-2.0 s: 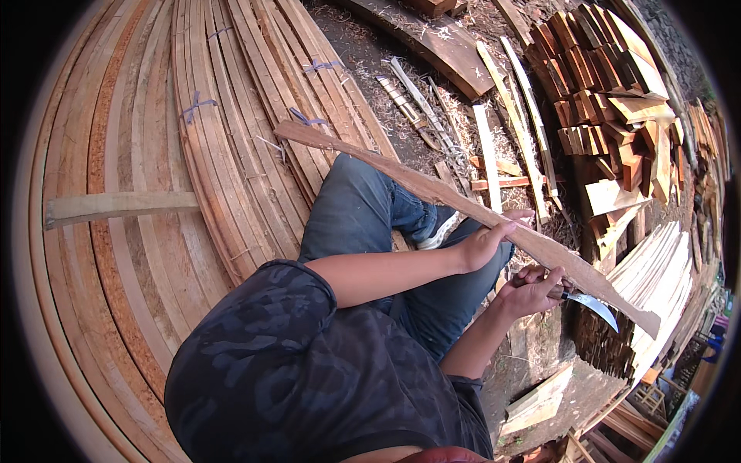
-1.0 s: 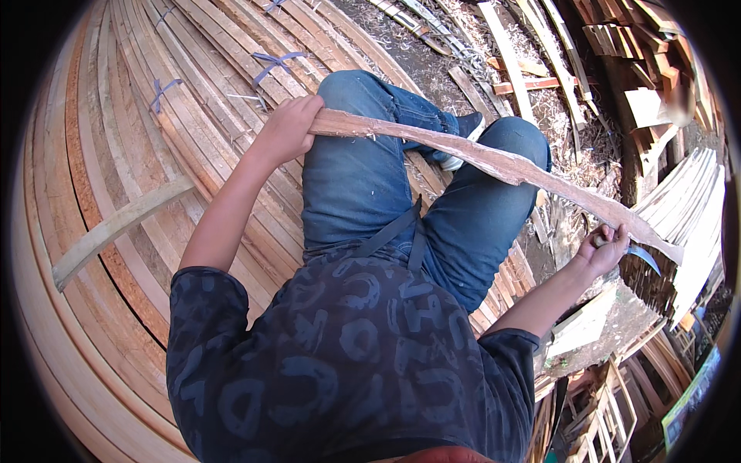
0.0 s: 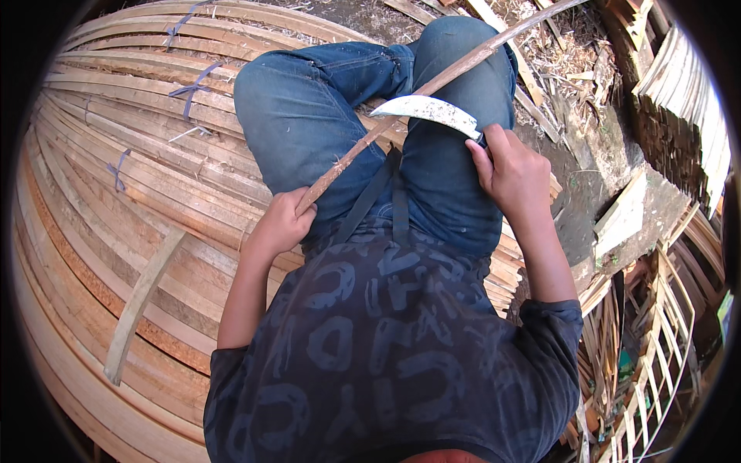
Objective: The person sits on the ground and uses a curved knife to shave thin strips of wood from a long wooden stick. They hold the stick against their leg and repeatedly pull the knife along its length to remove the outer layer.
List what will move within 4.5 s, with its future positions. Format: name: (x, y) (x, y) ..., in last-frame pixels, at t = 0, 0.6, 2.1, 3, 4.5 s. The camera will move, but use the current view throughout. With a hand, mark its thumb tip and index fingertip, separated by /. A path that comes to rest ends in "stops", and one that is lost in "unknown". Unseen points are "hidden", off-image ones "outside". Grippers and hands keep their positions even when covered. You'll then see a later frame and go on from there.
long carved wooden stick: (475, 57) (480, 63) (473, 89) (474, 98) (482, 102)
curved knife: (446, 113) (468, 101) (471, 101) (447, 134) (521, 93)
left hand: (313, 205)/(305, 210) (354, 219)/(335, 230) (370, 207)/(346, 223) (371, 207)/(349, 227) (379, 204)/(356, 220)
right hand: (468, 143)/(492, 145) (485, 144)/(507, 146) (493, 137)/(511, 146) (476, 157)/(500, 161) (521, 132)/(541, 141)

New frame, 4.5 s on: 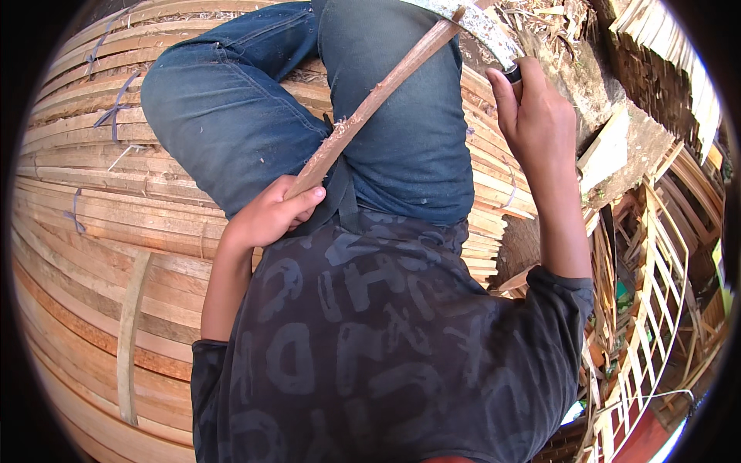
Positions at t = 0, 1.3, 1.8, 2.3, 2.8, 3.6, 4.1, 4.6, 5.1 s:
long carved wooden stick: (431, 42) (446, 20) (446, 31) (444, 19) outside (467, 25) (472, 16) (470, 18) (466, 22)
curved knife: (480, 25) (428, 35) (496, 10) (520, 17) (458, 15) (414, 79) (465, 56) (450, 58) (528, 38)
left hand: (322, 186)/(299, 209) (319, 175)/(305, 191) (325, 170)/(302, 191) (321, 170)/(308, 184) (313, 174)/(298, 187) (301, 179)/(283, 177) (307, 171)/(290, 161) (322, 167)/(293, 162) (331, 164)/(299, 158)
right hand: (486, 73)/(514, 82) (467, 69)/(503, 70) (486, 54)/(515, 65) (518, 48)/(524, 68) (499, 52)/(529, 63) (440, 120)/(480, 126) (484, 92)/(522, 105) (476, 100)/(512, 115) (517, 90)/(540, 87)

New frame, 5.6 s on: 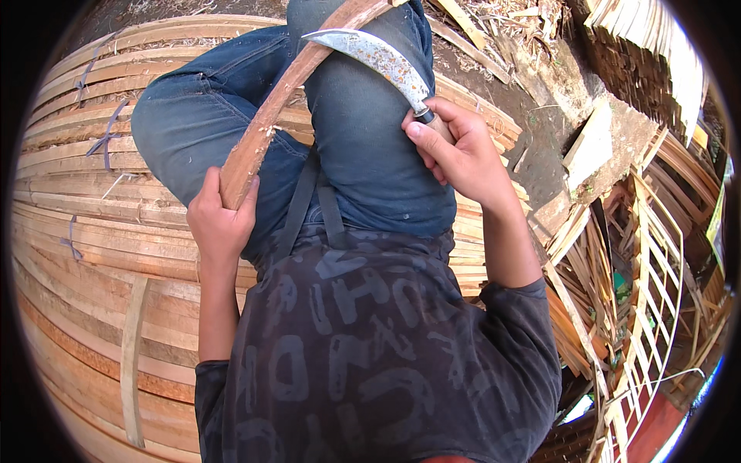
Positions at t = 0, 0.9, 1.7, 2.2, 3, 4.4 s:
long carved wooden stick: (353, 14) (439, 26) (448, 27) (448, 31) (441, 36) (461, 38)
curved knife: (394, 66) (668, 156) (547, 60) (381, 100) (503, 67) (448, 75)
left hand: (252, 177)/(230, 186) (246, 194)/(232, 182) (253, 185)/(237, 172) (254, 184)/(241, 167) (264, 178)/(247, 161) (263, 179)/(249, 165)
right hand: (408, 126)/(413, 133) (652, 139)/(636, 156) (532, 96)/(534, 129) (394, 162)/(415, 186) (500, 117)/(503, 157) (462, 129)/(457, 162)

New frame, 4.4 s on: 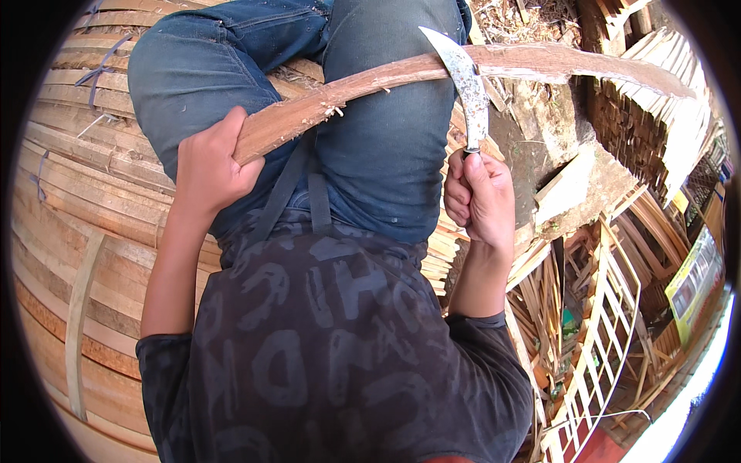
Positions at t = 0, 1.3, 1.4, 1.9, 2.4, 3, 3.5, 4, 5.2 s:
long carved wooden stick: (492, 61) (485, 68) (488, 67) (491, 68) (502, 71) (499, 73) (496, 51) (486, 55) (460, 64)
curved knife: (471, 93) (445, 92) (453, 89) (534, 115) (483, 96) (454, 98) (604, 152) (463, 88) (485, 94)
left hand: (251, 150)/(241, 132) (230, 156)/(222, 137) (229, 155)/(221, 136) (229, 150)/(225, 119) (240, 148)/(231, 132) (242, 144)/(235, 127) (236, 141)/(229, 121) (218, 151)/(212, 129) (227, 150)/(225, 123)
right hand: (472, 148)/(456, 177) (433, 150)/(438, 185) (461, 147)/(459, 179) (513, 166)/(505, 198) (469, 153)/(461, 183) (440, 160)/(440, 184) (578, 189)/(559, 209) (461, 146)/(454, 173) (459, 150)/(453, 177)

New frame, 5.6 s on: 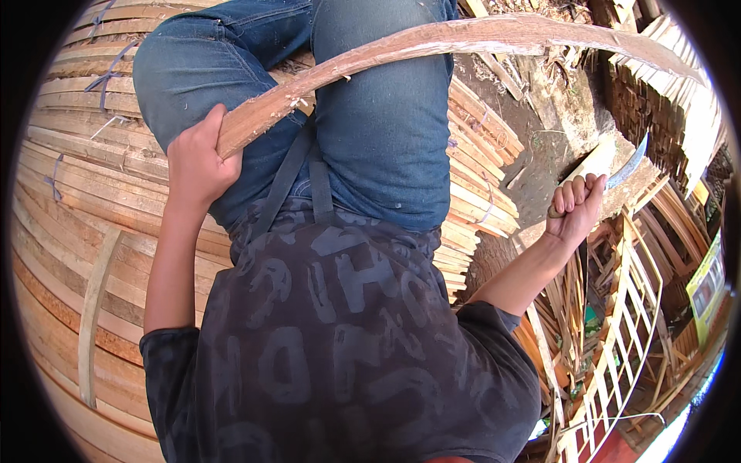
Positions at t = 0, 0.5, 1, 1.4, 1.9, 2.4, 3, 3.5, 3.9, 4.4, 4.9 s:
long carved wooden stick: (475, 35) (482, 32) (456, 18) (450, 12) (446, 16) (460, 3) outside outside outside outside outside
curved knife: (621, 174) (431, 72) (444, 60) (424, 66) (612, 89) (454, 37) (580, 58) (446, 2) (584, 63) (448, 20) (467, 9)
left hand: (230, 137)/(226, 105) (238, 159)/(216, 144) (287, 190)/(249, 179) (287, 193)/(247, 187) (276, 204)/(237, 197) (302, 173)/(256, 162) (295, 170)/(253, 158) (295, 160)/(258, 149) (279, 174)/(245, 163) (297, 148)/(264, 140) (304, 145)/(261, 137)
right hand: (600, 171)/(582, 180) (412, 148)/(429, 148) (453, 118)/(469, 109) (443, 102)/(471, 114) (592, 106)/(590, 124) (481, 74)/(490, 85) (568, 64)/(571, 74) (477, 43)/(489, 51) (571, 84)/(574, 90) (481, 70)/(488, 78) (498, 45)/(505, 47)

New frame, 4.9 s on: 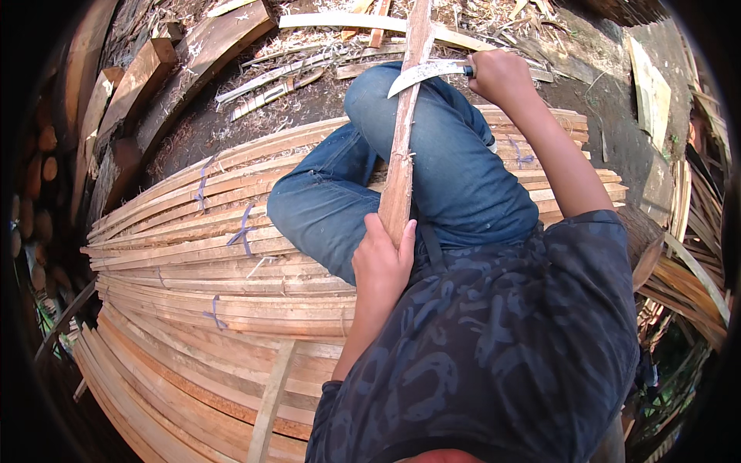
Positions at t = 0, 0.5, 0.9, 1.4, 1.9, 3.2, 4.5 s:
long carved wooden stick: (418, 32) (404, 33) (398, 42) (401, 34) (410, 34) (406, 30) (429, 18)
curved knife: (440, 67) (560, 40) (413, 84) (422, 52) (491, 3) (410, 79) (451, 27)
left hand: (410, 221)/(382, 230) (407, 230)/(399, 236) (398, 222)/(407, 238) (400, 220)/(410, 237) (402, 228)/(414, 246) (398, 211)/(414, 231) (402, 213)/(414, 231)
right hand: (476, 72)/(482, 69) (562, 65)/(571, 74) (457, 92)/(465, 92) (463, 57)/(469, 54) (509, 31)/(518, 36) (449, 80)/(460, 80) (481, 34)/(489, 35)

